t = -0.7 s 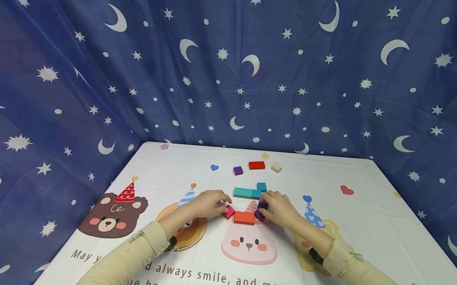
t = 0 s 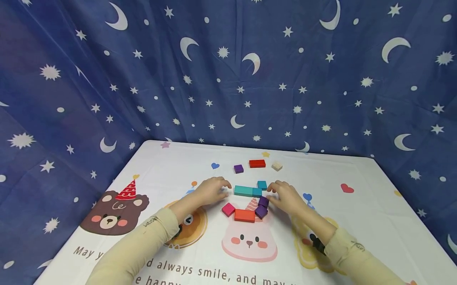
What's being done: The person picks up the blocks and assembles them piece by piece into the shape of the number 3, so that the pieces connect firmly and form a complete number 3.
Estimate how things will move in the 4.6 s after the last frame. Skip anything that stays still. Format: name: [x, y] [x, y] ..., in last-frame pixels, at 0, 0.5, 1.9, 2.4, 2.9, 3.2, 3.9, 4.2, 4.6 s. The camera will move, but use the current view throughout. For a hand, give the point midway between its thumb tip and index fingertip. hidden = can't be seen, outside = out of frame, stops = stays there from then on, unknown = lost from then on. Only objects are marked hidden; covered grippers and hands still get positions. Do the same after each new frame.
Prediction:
right hand: [267, 195] [273, 183] [280, 164] [281, 165] [278, 167] stops

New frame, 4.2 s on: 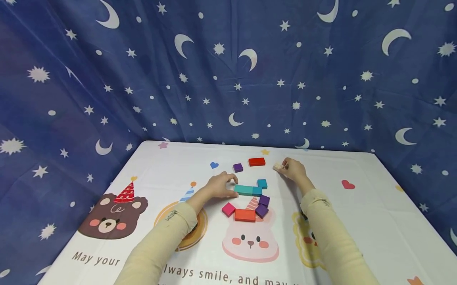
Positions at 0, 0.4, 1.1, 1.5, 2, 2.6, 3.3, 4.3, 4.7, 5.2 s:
cream wooden cube: [277, 167] [274, 168] [271, 169] [266, 171] [266, 173] [266, 173] [261, 175] stops
right hand: [282, 168] [278, 168] [274, 170] [270, 172] [269, 173] [269, 174] [264, 176] [259, 176] stops

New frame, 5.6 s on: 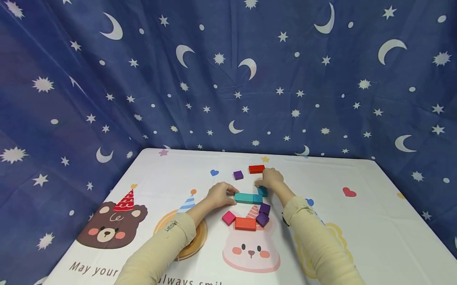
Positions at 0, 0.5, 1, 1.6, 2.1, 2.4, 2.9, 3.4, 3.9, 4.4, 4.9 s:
right hand: [259, 183] [260, 184] [261, 184] [260, 184] [261, 180] [260, 182] [260, 181] [260, 181] [265, 175] [266, 165] [260, 167]

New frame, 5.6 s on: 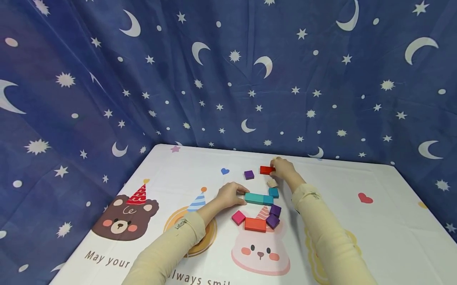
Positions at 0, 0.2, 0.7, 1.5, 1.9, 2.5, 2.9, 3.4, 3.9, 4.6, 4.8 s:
red rectangular block: [268, 170] [266, 171] [259, 172] [257, 175] stops
right hand: [270, 172] [269, 172] [261, 173] [259, 176] [260, 177] [264, 177] stops

